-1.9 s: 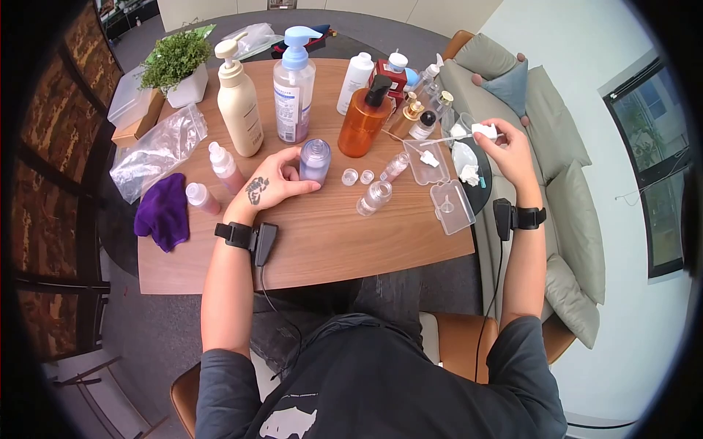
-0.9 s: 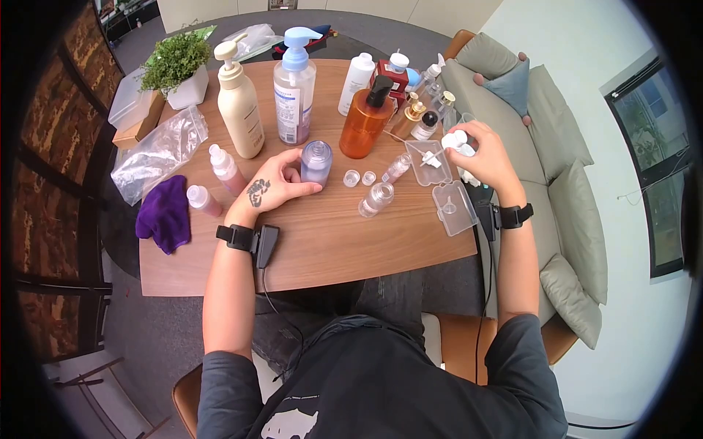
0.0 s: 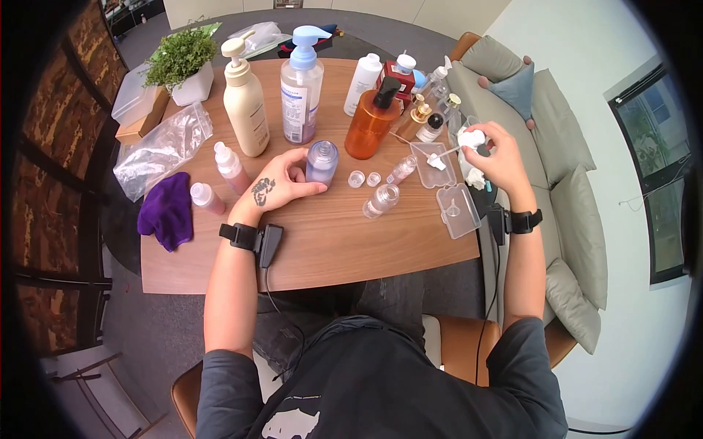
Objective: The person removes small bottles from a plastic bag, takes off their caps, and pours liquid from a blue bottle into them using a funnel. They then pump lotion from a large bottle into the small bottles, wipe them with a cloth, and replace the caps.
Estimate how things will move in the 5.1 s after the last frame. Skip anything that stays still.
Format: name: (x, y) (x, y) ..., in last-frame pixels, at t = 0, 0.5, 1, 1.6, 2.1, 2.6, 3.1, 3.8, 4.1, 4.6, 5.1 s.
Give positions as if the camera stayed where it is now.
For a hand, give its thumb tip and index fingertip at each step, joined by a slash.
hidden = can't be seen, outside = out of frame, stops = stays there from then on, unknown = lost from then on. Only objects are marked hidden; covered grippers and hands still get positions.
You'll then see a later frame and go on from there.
white pump head with dip tube: (471, 138) (457, 88) (390, 85) (328, 137) (334, 141) (332, 142) (333, 141) (325, 143) stops
right hand: (467, 149)/(471, 134) (448, 102)/(442, 79) (385, 103)/(380, 79) (333, 154)/(324, 131) (344, 169)/(347, 135) (352, 175)/(338, 103) (354, 172)/(337, 102) (331, 165)/(306, 107) stops

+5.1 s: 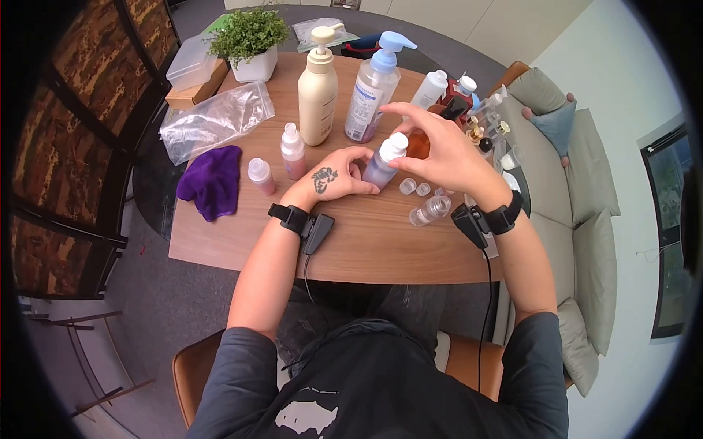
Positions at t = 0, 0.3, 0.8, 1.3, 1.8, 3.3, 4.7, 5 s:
white pump head with dip tube: (394, 146) (394, 147) (395, 146) (397, 141) (397, 136) (406, 115) stops
frosted lavender bottle: (380, 170) (379, 170) (379, 170) (383, 165) (385, 160) (396, 141) stops
purple cloth: (210, 182) (210, 182) (210, 182) (210, 182) (210, 182) (203, 207) (565, 232) (531, 246)
left hand: (377, 195)/(377, 168) (377, 194)/(377, 168) (379, 192)/(380, 166) (377, 186)/(378, 162) (368, 177)/(371, 154) (296, 264)/(301, 253) (302, 242)/(309, 239) (323, 249)/(331, 234)
right hand: (396, 166)/(385, 112) (396, 166)/(386, 109) (395, 161)/(380, 109) (400, 159)/(383, 115) (404, 142)/(404, 119) (208, 192)/(187, 190) (579, 226)/(574, 209) (543, 238)/(537, 239)

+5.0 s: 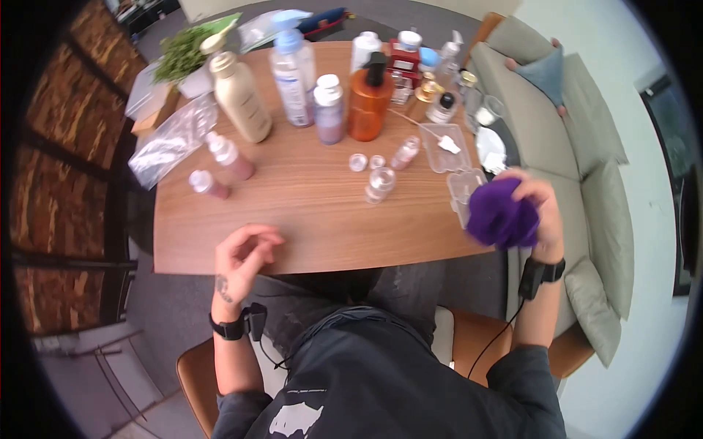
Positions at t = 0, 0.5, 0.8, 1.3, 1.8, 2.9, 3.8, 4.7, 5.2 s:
purple cloth: (502, 213) (238, 267) (165, 197) (182, 206) stops
small white tissue: (493, 162) (493, 162) (493, 162) (497, 157) (447, 158) (451, 159) (471, 145) (486, 152) (492, 153)
left hand: (266, 245)/(272, 228) (217, 273)/(210, 248) (159, 225)/(150, 211) (214, 204)/(220, 200) (280, 198)/(285, 196) (280, 196)/(286, 195) (277, 196)/(284, 196) (267, 214)/(272, 215) (270, 220)/(272, 220)
right hand: (520, 201)/(511, 202) (297, 262)/(279, 239) (499, 182)/(496, 169) (498, 166)/(497, 154) (453, 167)/(450, 157) (459, 162)/(456, 158) (477, 148)/(473, 140) (492, 145)/(487, 136) (386, 206)/(390, 165)

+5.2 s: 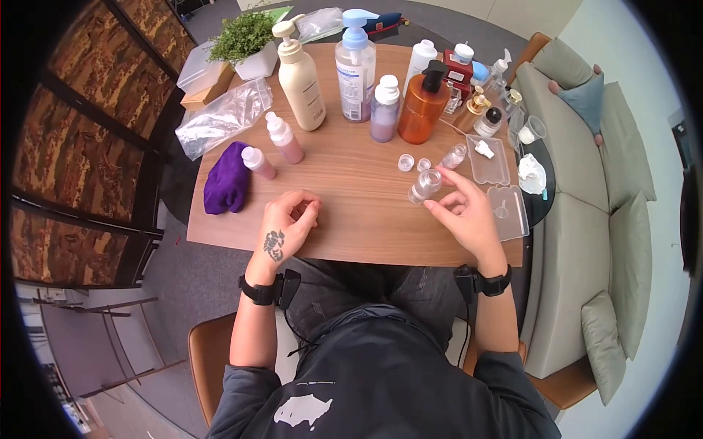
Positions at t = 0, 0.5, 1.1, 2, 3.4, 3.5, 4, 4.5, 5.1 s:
small clear bottle: (424, 187) (461, 183) (472, 175) stops
slim clear bottle with pink liquid: (451, 158) (451, 158) (450, 158) (347, 161) (364, 138) stops
small frosted pink bottle: (260, 165) (260, 165) (260, 165) (260, 165) (260, 167) (270, 174) (396, 201) (395, 203) (400, 196)
small translucent cap: (249, 155) (249, 155) (249, 155) (249, 155) (252, 162) (265, 170) (329, 182) (397, 197) (363, 165)
left hand: (316, 204)/(317, 205) (329, 212)/(331, 209) (456, 174)/(447, 147) (352, 173)/(342, 158) (257, 165)/(248, 157) (272, 179)/(263, 167) (385, 204)/(384, 188) (396, 209)/(390, 197) (376, 169)/(371, 158)
right hand: (430, 206)/(437, 169) (454, 192)/(469, 175) (474, 200)/(499, 167) (452, 187)/(452, 157) (394, 217)/(385, 197) (390, 223)/(383, 201) (389, 217)/(396, 189) (391, 219)/(397, 191) (397, 211)/(406, 184)

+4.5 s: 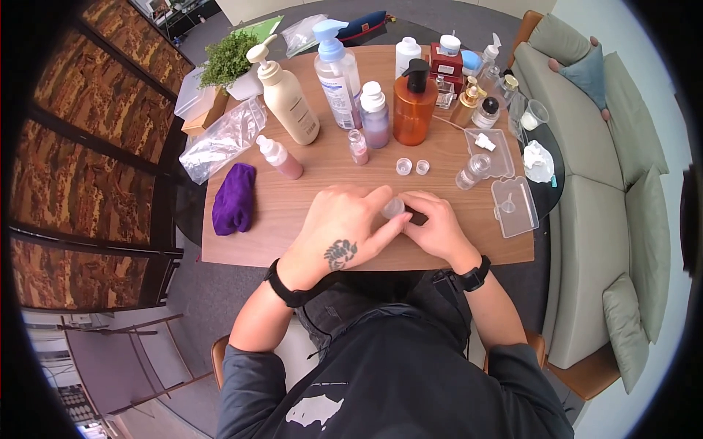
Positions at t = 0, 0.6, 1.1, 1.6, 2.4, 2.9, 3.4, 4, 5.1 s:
small frosted pink bottle: (393, 211) (399, 202) (411, 193) stops
small translucent cap: (392, 206) (358, 176) (374, 187) stops
black pump head: (416, 74) (416, 74) (416, 74) (416, 74) (436, 82) (437, 78) (434, 81) (436, 78) (439, 37)
left hand: (390, 219)/(384, 207) (370, 180)/(364, 169) (374, 196)/(369, 188) (406, 90)/(426, 43) (429, 97)/(447, 55) (446, 101)/(430, 42) (429, 94)/(436, 40) (434, 99)/(448, 43) (446, 65)/outside
right hand: (392, 226)/(395, 198) (396, 218)/(403, 190) (405, 207)/(413, 180) (429, 218)/(444, 172) (429, 128)/(429, 80) (427, 130)/(431, 87) (430, 130)/(431, 83) (430, 131)/(433, 85) (409, 212)/(417, 176)

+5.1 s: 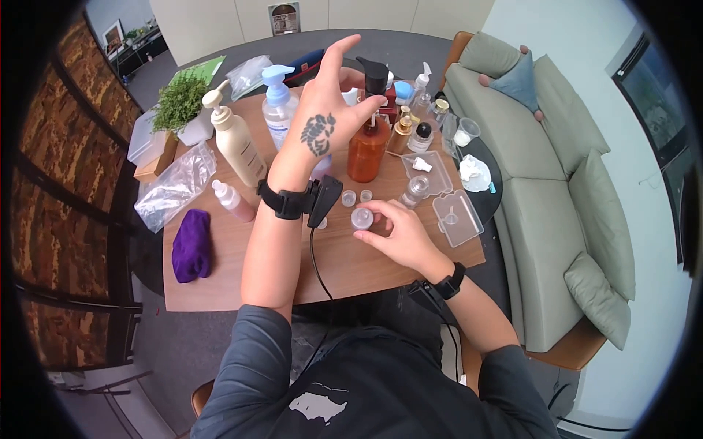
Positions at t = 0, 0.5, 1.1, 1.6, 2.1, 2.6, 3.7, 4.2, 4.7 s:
small frosted pink bottle: (364, 219) (410, 127) (401, 124) (402, 123) (402, 121) (402, 120) (400, 117) stops
black pump head: (375, 77) (362, 74) stops
left hand: (381, 101)/(356, 41) (372, 93)/(346, 44) (367, 92)/(340, 47) stops
right hand: (360, 239)/(363, 204) (406, 148)/(405, 114) (397, 138)/(388, 110) (398, 136)/(386, 108) (399, 133)/(385, 108) (400, 132)/(384, 108) (401, 128)/(382, 105) (402, 126)/(381, 104) (399, 122)/(379, 102)

